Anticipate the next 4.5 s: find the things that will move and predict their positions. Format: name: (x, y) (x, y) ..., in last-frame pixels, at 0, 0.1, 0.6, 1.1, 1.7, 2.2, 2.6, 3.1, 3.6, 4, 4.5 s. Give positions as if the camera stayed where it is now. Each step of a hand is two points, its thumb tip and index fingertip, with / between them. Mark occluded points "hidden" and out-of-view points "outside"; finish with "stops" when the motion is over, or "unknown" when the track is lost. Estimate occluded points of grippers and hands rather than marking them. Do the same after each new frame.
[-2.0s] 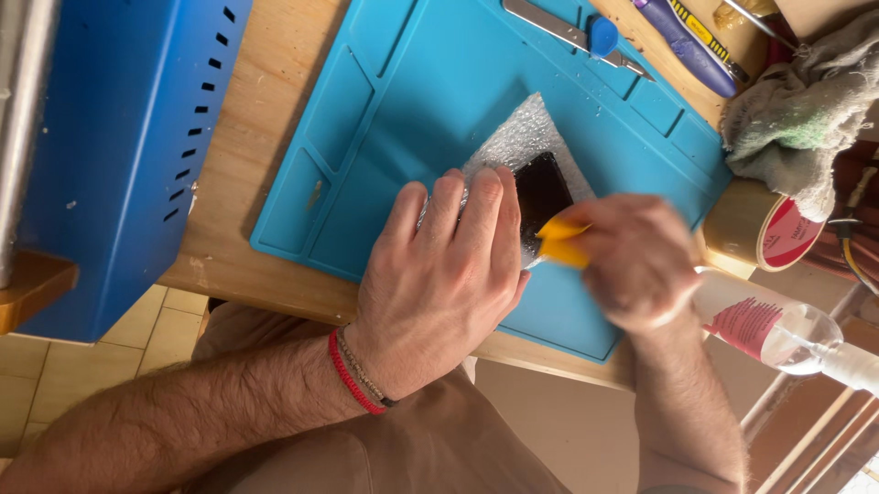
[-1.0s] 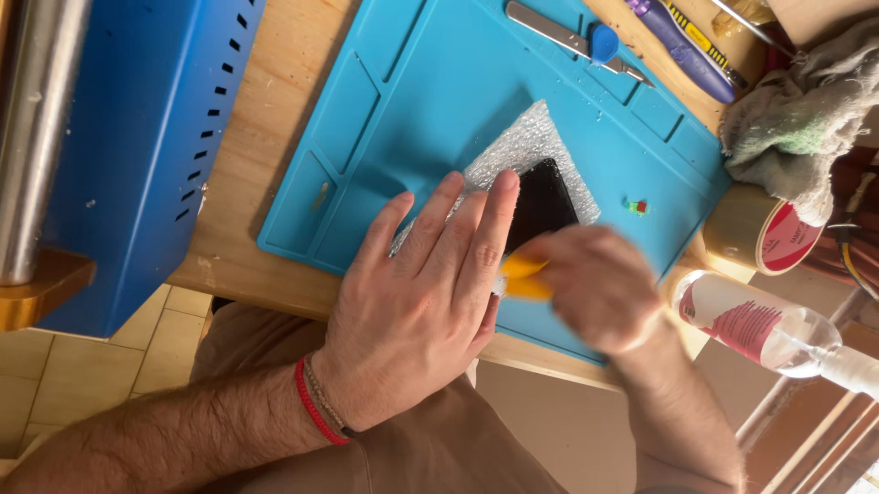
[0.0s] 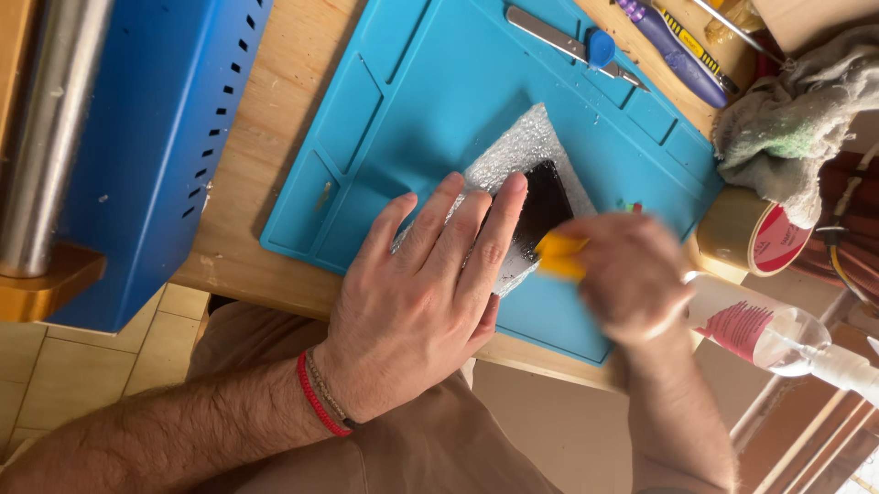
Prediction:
yellow plastic scraper: (560, 255) (528, 287) (517, 286) (524, 289) (562, 258) (551, 264) (495, 318) (487, 324) (494, 310) (528, 278) (519, 287)
left hand: (481, 279)/(515, 184) (486, 277)/(515, 184) (487, 281)/(522, 179) (487, 278)/(519, 183) (489, 278)/(526, 184) (476, 295)/(529, 198) (468, 314)/(526, 205) (464, 321)/(521, 201) (470, 317)/(518, 202) (473, 298)/(519, 201) (472, 311)/(514, 197)
right hand: (590, 254)/(574, 252) (553, 291)/(545, 288) (536, 283)/(541, 283) (555, 299)/(539, 289) (601, 245)/(572, 251) (578, 268)/(566, 264) (513, 317)/(524, 314) (504, 325)/(516, 318) (515, 324)/(515, 307) (556, 290)/(538, 280) (545, 292)/(527, 294)

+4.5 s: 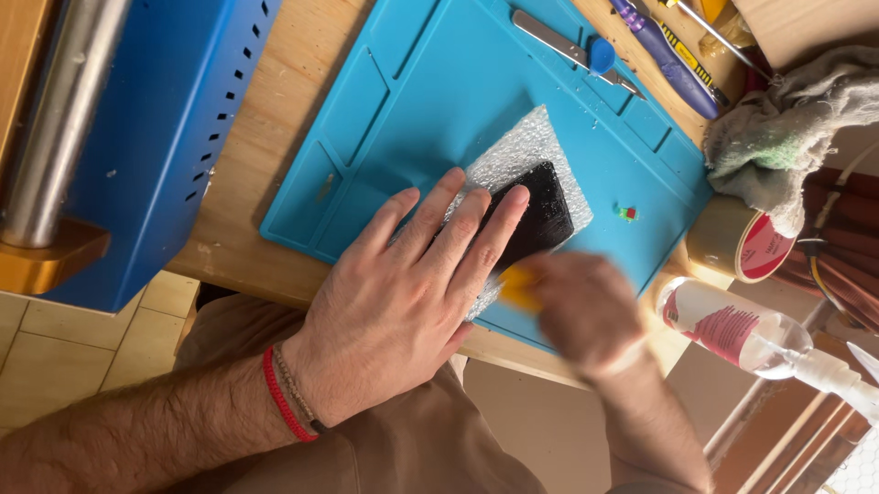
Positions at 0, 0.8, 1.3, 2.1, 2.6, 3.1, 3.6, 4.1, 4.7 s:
yellow plastic scraper: (518, 287) (530, 285) (498, 297) (665, 252) (561, 281) (565, 279) (521, 318) (529, 313) (534, 298)
black phone screen: (519, 221) (519, 221) (519, 221) (510, 197) (510, 174) stops
bubble wrap sheet: (497, 198) (497, 198) (497, 198) (536, 215) (543, 200) stops
left hand: (472, 309)/(520, 195) (473, 310)/(517, 190) (476, 316)/(515, 187) (496, 219)/(636, 197) (479, 277)/(652, 177) (496, 262)/(655, 185) (511, 224)/(649, 185) (514, 229)/(650, 188) (515, 245)/(648, 187)
right hand: (544, 292)/(525, 294) (559, 274)/(543, 286) (517, 292)/(517, 294) (657, 241)/(644, 247) (589, 283)/(564, 272) (594, 263)/(567, 269) (549, 321)/(526, 304) (564, 321)/(542, 295) (562, 305)/(554, 298)

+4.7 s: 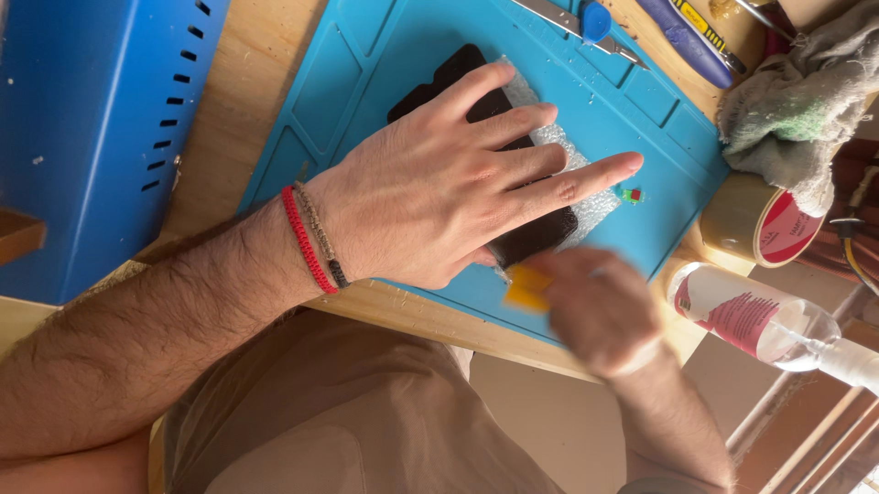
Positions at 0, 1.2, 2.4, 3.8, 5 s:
yellow plastic scraper: (527, 287) (570, 261) (567, 266) (541, 272) (566, 260)
left hand: (504, 231)/(639, 163) (495, 249)/(628, 153) (494, 245)/(622, 151) (496, 251)/(625, 152) (494, 243)/(616, 145)
right hand: (556, 294)/(550, 286) (614, 249)/(569, 242) (601, 262)/(583, 238) (576, 278)/(567, 268) (595, 243)/(574, 249)

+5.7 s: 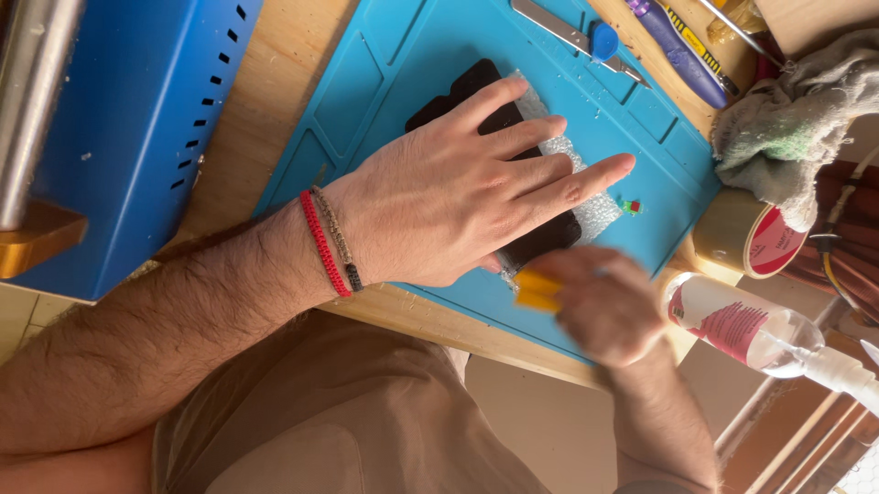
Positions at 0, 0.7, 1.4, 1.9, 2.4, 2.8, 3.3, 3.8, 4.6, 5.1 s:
yellow plastic scraper: (537, 290) (649, 208) (619, 248) (605, 250) (562, 249) (553, 247) (560, 257) (547, 260) (524, 269) (522, 270)
black phone screen: (503, 167) (484, 172) (536, 173) (572, 123) (595, 160) (586, 168) stops
bubble wrap sheet: (533, 191) (523, 182) (533, 211) (551, 153) (564, 177) (558, 186) stops
left hand: (521, 219)/(626, 162) (507, 257)/(645, 158) (547, 202)/(656, 188) (524, 273)/(539, 120) (496, 251)/(561, 128) (503, 250)/(545, 114) (500, 248)/(542, 116) (498, 246)/(540, 116) (483, 207)/(536, 116) (473, 199)/(538, 113)
right hand: (565, 290)/(550, 268) (630, 206)/(631, 214) (608, 235)/(604, 245) (601, 236)/(597, 251) (573, 231)/(561, 242) (593, 237)/(558, 225) (603, 237)/(562, 247) (574, 239)/(549, 249) (533, 254)/(533, 259) (550, 251)/(535, 263)

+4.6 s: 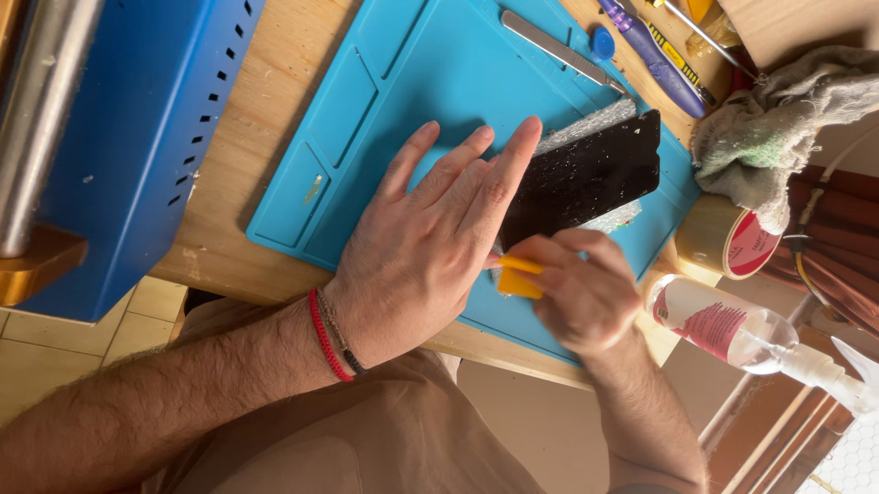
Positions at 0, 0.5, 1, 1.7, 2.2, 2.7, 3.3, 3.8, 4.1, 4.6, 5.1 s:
yellow plastic scraper: (519, 277) (517, 278) (517, 278) (538, 260) (534, 268) (524, 273) (545, 256) (538, 259) (575, 244) (688, 249) (659, 225)
black phone screen: (577, 180) (577, 180) (577, 180) (577, 180) (577, 180) (577, 180) (577, 180) (577, 180) (577, 180) (588, 207) (562, 244)
bubble wrap sheet: (549, 198) (549, 198) (549, 198) (549, 198) (549, 198) (549, 198) (549, 198) (549, 198) (549, 198) (567, 224) (544, 249)
left hand: (479, 218)/(531, 133) (470, 211)/(532, 130) (467, 207)/(527, 132) (481, 228)/(528, 131) (479, 222)/(529, 130) (474, 214)/(529, 128) (491, 244)/(527, 124) (485, 240)/(525, 125) (494, 250)/(526, 126) (506, 315)/(577, 170) (524, 321)/(556, 141)
right hand: (528, 263)/(527, 267) (544, 259)/(529, 272) (545, 260)/(537, 276) (569, 246)/(551, 248) (555, 253)/(551, 257) (550, 266)/(536, 262) (592, 248)/(557, 235) (563, 242)/(551, 229) (628, 233)/(573, 233) (692, 235)/(682, 239) (656, 245)/(653, 229)

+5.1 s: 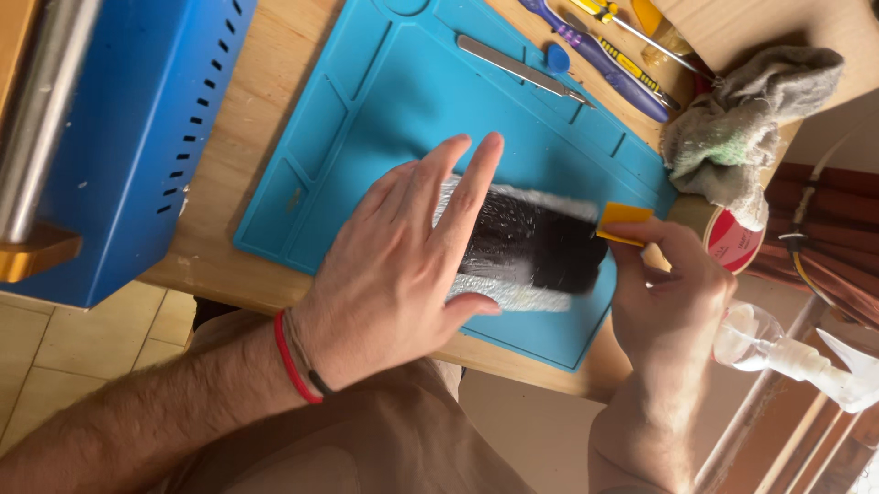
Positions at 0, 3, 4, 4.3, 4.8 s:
yellow plastic scraper: (624, 224) (479, 305) (484, 300) (484, 287) (471, 296)
black phone screen: (522, 242) (496, 246) stops
bubble wrap sheet: (505, 247) (471, 320) stops
left hand: (496, 320)/(495, 144) (444, 332)/(526, 192) (446, 330)/(526, 192) stops
right hand: (624, 243)/(617, 227) (530, 284)/(524, 248) (538, 278)/(527, 251) (509, 272)/(496, 273) (493, 283)/(500, 279)

